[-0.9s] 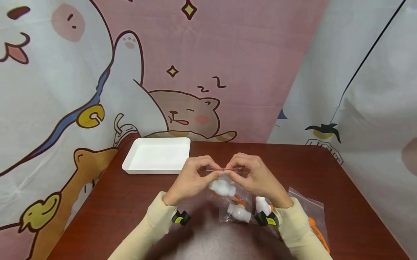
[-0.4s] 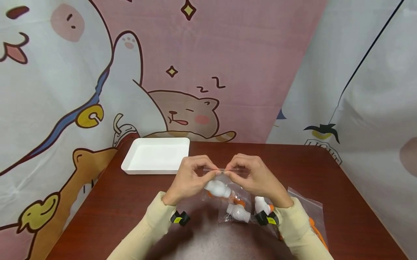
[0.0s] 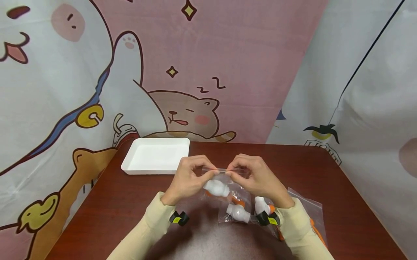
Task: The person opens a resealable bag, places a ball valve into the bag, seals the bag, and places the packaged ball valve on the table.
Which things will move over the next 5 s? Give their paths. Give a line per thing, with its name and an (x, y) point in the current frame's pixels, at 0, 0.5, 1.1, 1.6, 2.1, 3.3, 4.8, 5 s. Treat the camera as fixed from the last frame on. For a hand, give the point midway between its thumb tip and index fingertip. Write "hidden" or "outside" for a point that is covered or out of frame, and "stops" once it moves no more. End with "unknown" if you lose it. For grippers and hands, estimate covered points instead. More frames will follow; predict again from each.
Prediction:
left hand: (223, 173) (221, 172) (219, 170) (216, 170) (214, 170) (225, 168) (215, 165) (211, 165)
right hand: (232, 175) (234, 175) (238, 174) (240, 174) (241, 174) (226, 171) (239, 172) (241, 173)

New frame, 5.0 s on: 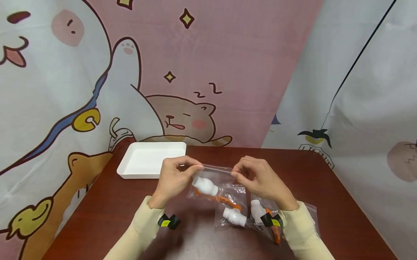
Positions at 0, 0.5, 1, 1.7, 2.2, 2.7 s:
clear resealable bag with white and orange ball valve: (208, 186) (208, 188) (212, 186) (204, 191) (196, 198) (192, 205)
left hand: (208, 168) (209, 169) (211, 167) (197, 165) (191, 174) (187, 182)
right hand: (237, 176) (239, 177) (233, 175) (217, 172) (208, 181) (203, 188)

